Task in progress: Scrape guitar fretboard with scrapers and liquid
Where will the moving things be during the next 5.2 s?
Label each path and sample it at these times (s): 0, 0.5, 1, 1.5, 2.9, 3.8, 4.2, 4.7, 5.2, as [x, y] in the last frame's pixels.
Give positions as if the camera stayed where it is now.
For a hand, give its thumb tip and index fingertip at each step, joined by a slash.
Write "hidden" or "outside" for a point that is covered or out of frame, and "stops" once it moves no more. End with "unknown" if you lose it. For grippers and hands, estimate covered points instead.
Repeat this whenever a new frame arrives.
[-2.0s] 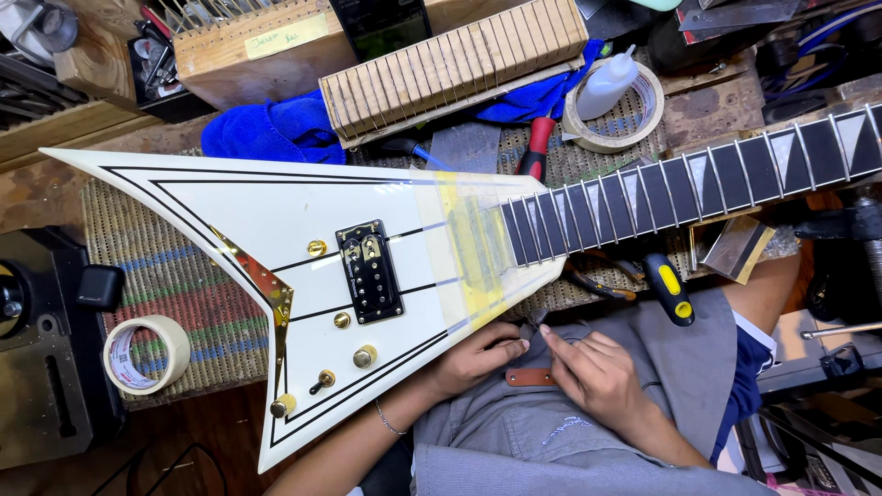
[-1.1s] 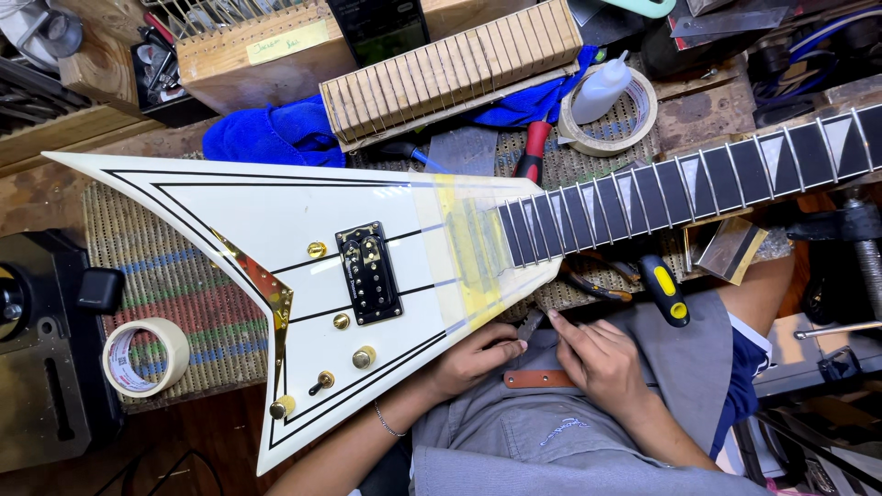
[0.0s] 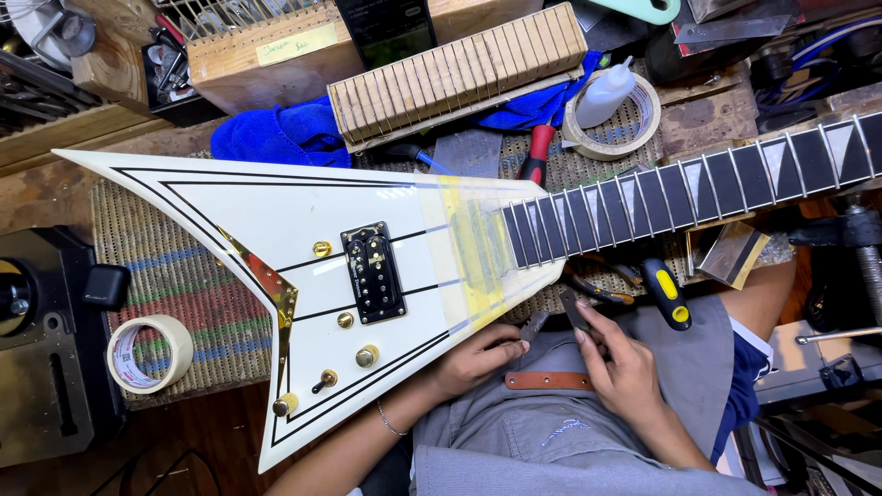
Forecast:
flat steel scraper blade with hole: [575, 311] [597, 331] [596, 329] [583, 336] [598, 346] [590, 327] [576, 327] stops
small dark steel scraper blade: [533, 324] [538, 325] [537, 327] [539, 331] [593, 389] [562, 351] hidden hidden hidden
left hand: [522, 350]/[523, 343] [521, 355]/[526, 342] [518, 356]/[524, 346] [519, 360]/[526, 351] [561, 411]/[572, 411] [545, 362]/[541, 357] [532, 340]/[535, 331] stops
right hand: [581, 340]/[583, 306] [605, 370]/[594, 344] [604, 372]/[589, 354] [608, 367]/[589, 353] [622, 373]/[606, 383] [590, 366]/[582, 355] [573, 358]/[574, 352] [578, 352]/[573, 347] [579, 354]/[572, 343]

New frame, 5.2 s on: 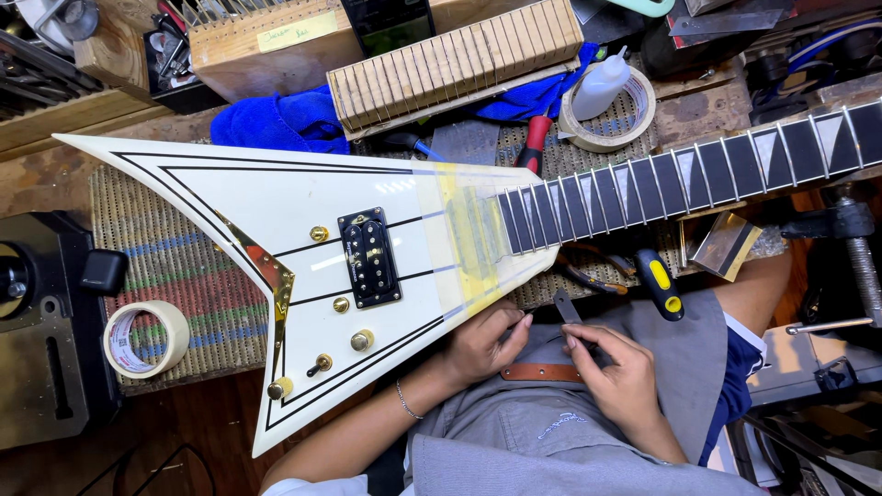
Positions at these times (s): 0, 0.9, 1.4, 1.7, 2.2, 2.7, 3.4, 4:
flat steel scraper blade with hole: [568, 309] [576, 303] [569, 331] [566, 324] [551, 329] [545, 334] [544, 325] [542, 325]
left hand: [529, 320]/[524, 320] [528, 319]/[517, 323] [527, 321]/[515, 328] [528, 319]/[513, 330] [530, 319]/[518, 329] [532, 325]/[518, 337] stops
right hand: [571, 341]/[564, 330] [581, 319]/[580, 320] [580, 349]/[577, 349] [576, 344]/[576, 345] [555, 347]/[558, 320] [548, 350]/[548, 323] stops

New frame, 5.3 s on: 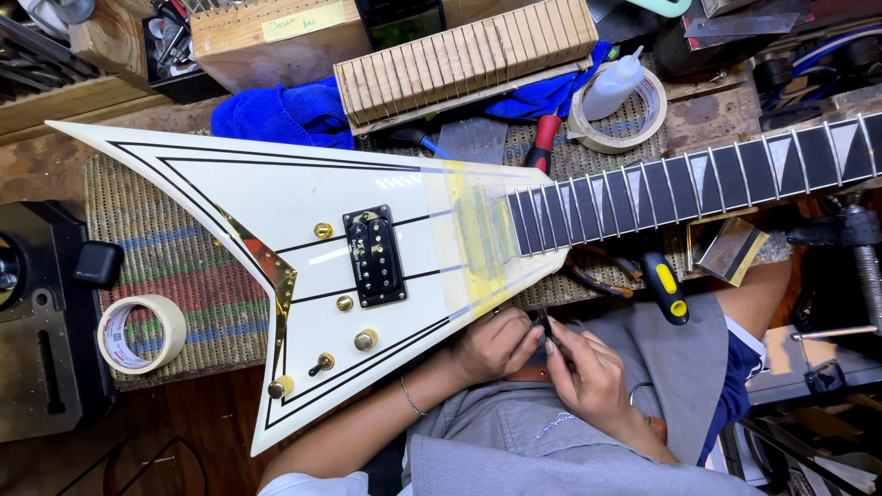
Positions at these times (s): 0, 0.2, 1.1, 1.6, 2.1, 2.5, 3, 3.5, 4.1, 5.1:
flat steel scraper blade with hole: [546, 325] [552, 312] [549, 327] [552, 325] [555, 319] [557, 319] [560, 312] [556, 321] [553, 334] [560, 315]

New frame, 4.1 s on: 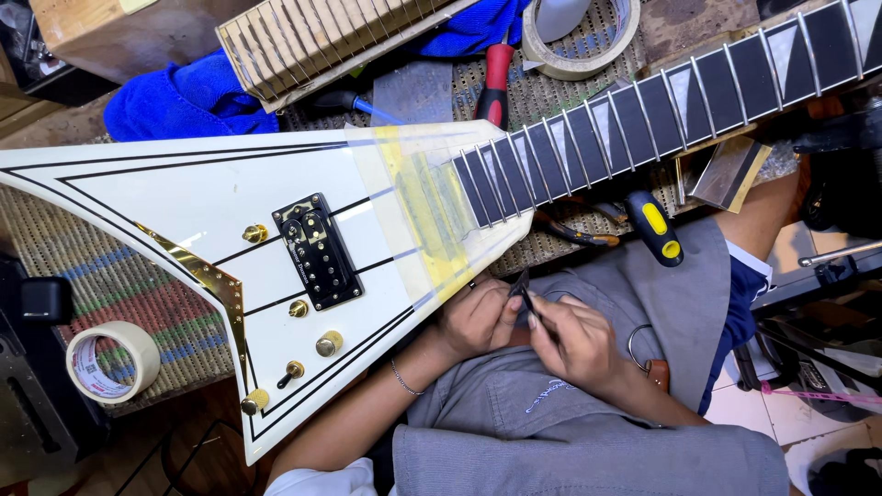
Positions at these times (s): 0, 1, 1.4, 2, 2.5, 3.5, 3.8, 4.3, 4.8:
flat steel scraper blade with hole: [529, 303] [535, 279] [531, 292] [532, 296] [531, 295] stops

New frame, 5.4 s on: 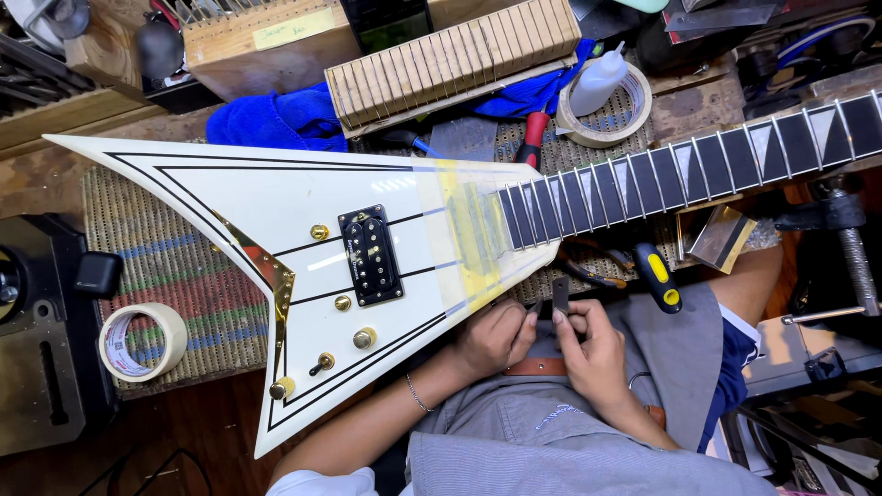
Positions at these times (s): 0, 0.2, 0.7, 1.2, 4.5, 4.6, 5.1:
flat steel scraper blade with hole: [561, 295] [565, 310] [586, 335] [587, 323] [595, 320] [599, 318] [614, 306]
small dark steel scraper blade: [536, 309] [535, 308] [555, 328] [566, 346] [579, 328] [579, 321] [592, 317]
left hand: [533, 316]/[519, 328] [532, 317]/[517, 331] [540, 333]/[526, 343] [549, 339]/[536, 347] [543, 464]/[611, 442] [619, 454]/[663, 439] [574, 343]/[576, 339]
right hand: [563, 316]/[562, 310] [566, 331]/[572, 331] [595, 361]/[600, 325] [605, 357]/[585, 338] [598, 355]/[600, 355] [600, 356]/[603, 355] [614, 337]/[609, 343]

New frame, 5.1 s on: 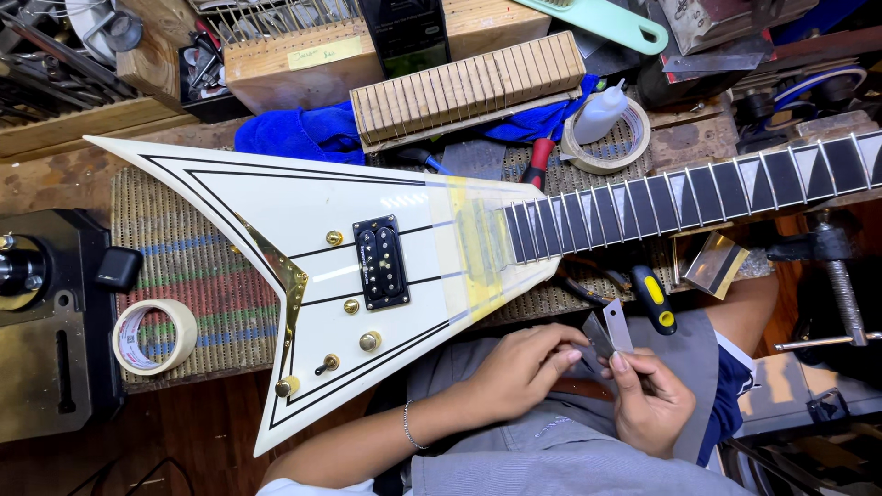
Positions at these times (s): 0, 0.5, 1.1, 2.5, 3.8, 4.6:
flat steel scraper blade with hole: [617, 327] [590, 330] [579, 323] [559, 325] [558, 313] [578, 339]
small dark steel scraper blade: [597, 336] [578, 339] [569, 351] [544, 319] [550, 316] [551, 315]
left hand: [579, 358]/[581, 356] [579, 346]/[578, 344] [567, 344]/[550, 354] [542, 319]/[528, 337] [544, 321]/[530, 333] [537, 324]/[544, 311]
right hand: [617, 357]/[613, 363] [592, 360]/[586, 367] [586, 356]/[575, 359] [557, 333]/[556, 332] [560, 332]/[558, 326] [582, 361]/[582, 356]

